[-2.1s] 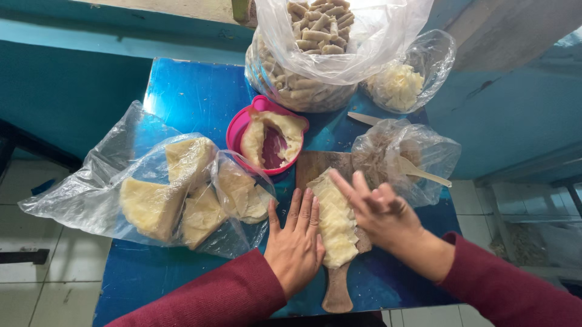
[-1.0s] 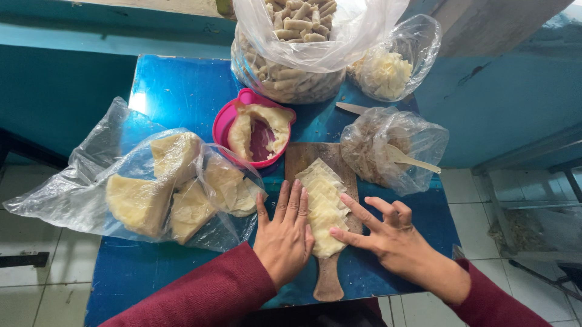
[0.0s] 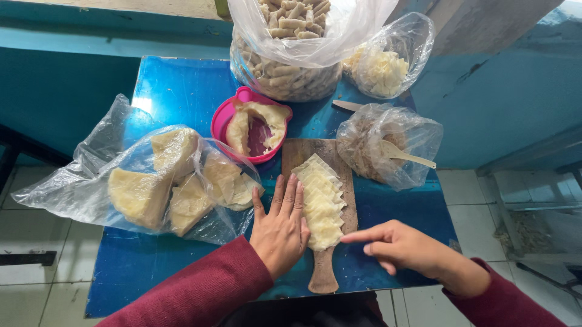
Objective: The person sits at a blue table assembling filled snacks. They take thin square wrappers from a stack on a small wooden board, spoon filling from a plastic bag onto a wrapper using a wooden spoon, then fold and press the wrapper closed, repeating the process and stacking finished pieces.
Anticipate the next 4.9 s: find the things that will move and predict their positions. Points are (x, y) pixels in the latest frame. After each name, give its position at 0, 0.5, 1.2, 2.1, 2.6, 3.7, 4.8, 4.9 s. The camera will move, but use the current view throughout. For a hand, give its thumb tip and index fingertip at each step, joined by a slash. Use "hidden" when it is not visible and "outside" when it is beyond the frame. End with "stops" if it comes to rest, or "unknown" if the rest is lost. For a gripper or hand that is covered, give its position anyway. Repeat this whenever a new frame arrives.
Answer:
pale wooden spoon: (406, 157) (406, 157) (403, 147) (396, 141) (419, 143) (343, 224) (411, 155) (410, 156)
left hand: (305, 225)/(297, 183) (303, 224)/(295, 183) (303, 213)/(294, 174) (282, 205)/(297, 182) (302, 210)/(293, 212) (311, 238)/(302, 233) (321, 230)/(325, 215) (319, 230)/(326, 215)
right hand: (369, 258)/(340, 239) (341, 260)/(340, 238) (422, 143)/(429, 137) (403, 133)/(401, 136) (447, 134)/(438, 135) (371, 236)/(367, 233) (418, 162)/(424, 147) (411, 179)/(424, 158)

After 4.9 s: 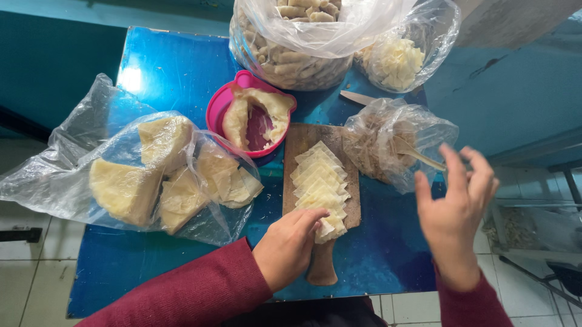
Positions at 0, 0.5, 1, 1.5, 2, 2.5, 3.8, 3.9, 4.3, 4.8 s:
thin square pastry wrapper: (329, 224) (330, 227) (329, 226) (329, 226) (329, 226) (329, 226) (325, 217) stops
left hand: (318, 228)/(326, 213) (320, 236)/(326, 217) (320, 236)/(326, 219) (320, 236)/(329, 214) (316, 245)/(324, 232) (322, 248)/(321, 233) (304, 237)/(315, 226) (309, 241)/(314, 233) (308, 241)/(313, 232) (305, 235)/(313, 226)
right hand: (415, 180)/(432, 159) (343, 234)/(347, 228) (338, 238)/(341, 229) (340, 233)/(348, 215) (340, 235)/(349, 215) (337, 236)/(333, 225) (335, 231)/(331, 225) (336, 232)/(329, 226) (329, 236)/(328, 227) (332, 228)/(329, 223)

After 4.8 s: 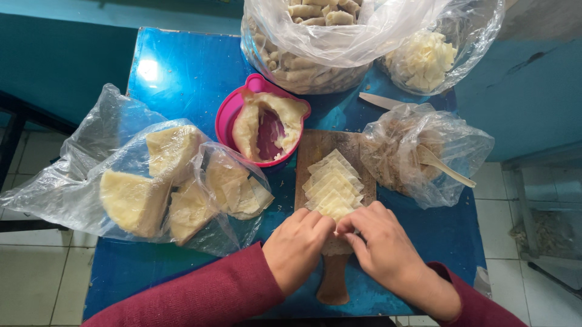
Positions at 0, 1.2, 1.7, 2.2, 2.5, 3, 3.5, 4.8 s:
pale wooden spoon: (445, 168) (445, 168) (445, 168) (445, 168) (445, 168) (445, 168) (445, 168) (434, 150)
thin square pastry wrapper: (336, 228) (335, 225) (337, 224) (340, 220) (339, 215) (334, 209) (353, 197) hidden
left hand: (318, 243)/(326, 235) (320, 240)/(327, 231) (322, 239)/(329, 230) (328, 231)/(329, 223) (329, 220)/(330, 214) (325, 223)/(333, 193) (341, 222)/(347, 194) (317, 219)/(298, 205)
right hand: (346, 237)/(343, 232) (343, 234)/(341, 227) (346, 232)/(342, 225) (350, 230)/(345, 221) (351, 228)/(343, 216) (347, 226)/(339, 204) (370, 193)/(369, 171) (422, 152)/(427, 141)

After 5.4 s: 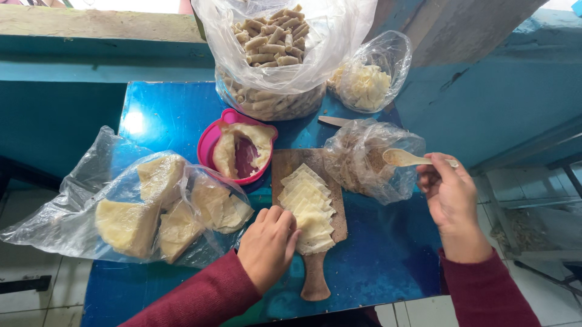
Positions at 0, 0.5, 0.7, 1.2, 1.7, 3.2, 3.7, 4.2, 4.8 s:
pale wooden spoon: (416, 160) (397, 177) (411, 164) (399, 157) (380, 203) (404, 169) (395, 168) stops
left hand: (298, 234)/(291, 227) (301, 233)/(297, 214) (300, 234)/(296, 211) (299, 233)/(293, 226) (301, 236)/(292, 230) (304, 245)/(308, 227) (307, 245)/(314, 220) (304, 252)/(319, 234) (309, 263)/(307, 241)
right hand: (437, 157)/(432, 157) (420, 171)/(412, 172) (435, 160)/(431, 161) (407, 150)/(403, 152) (404, 198)/(397, 199) (411, 165)/(423, 160) (333, 250)/(337, 241) (337, 242)/(337, 233) (322, 238)/(324, 231)

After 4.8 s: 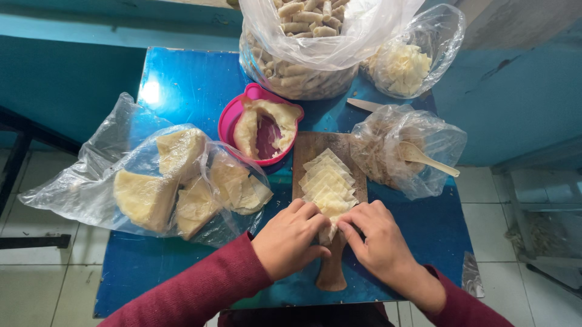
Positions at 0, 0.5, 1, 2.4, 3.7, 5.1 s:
thin square pastry wrapper: (332, 226) (329, 215) (332, 218) (332, 215) (332, 211) hidden
left hand: (323, 250)/(323, 228) (320, 230)/(318, 218) (323, 224)/(322, 215) (315, 229)/(321, 221) (317, 226)/(322, 216) (339, 4)/outside
right hand: (339, 226)/(341, 220) (335, 220)/(339, 220) (339, 225)/(344, 218) (342, 225)/(339, 217) (344, 226)/(335, 209) (423, 169)/(439, 154)

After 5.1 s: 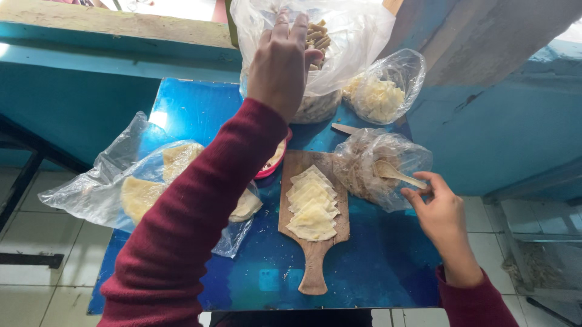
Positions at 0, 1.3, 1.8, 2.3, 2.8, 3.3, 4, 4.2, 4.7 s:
pale wooden spoon: (399, 176) (398, 169) (403, 198) (347, 226) (342, 227) (373, 217) (397, 183) stops
left hand: (321, 47)/(303, 6) (303, 233)/(297, 224) (307, 232)/(304, 214) (305, 237)/(296, 220) (303, 234)/(298, 222) (302, 234)/(303, 219) (311, 237)/(314, 222) (313, 231)/(317, 217) (307, 241)/(319, 222)
right hand: (404, 189)/(419, 176) (408, 167)/(400, 163) (436, 198)/(421, 194) (363, 232)/(355, 224) (358, 239)/(353, 230) (403, 216)/(391, 212) (350, 234)/(356, 227) (334, 247)/(338, 240) (334, 241)/(338, 229)

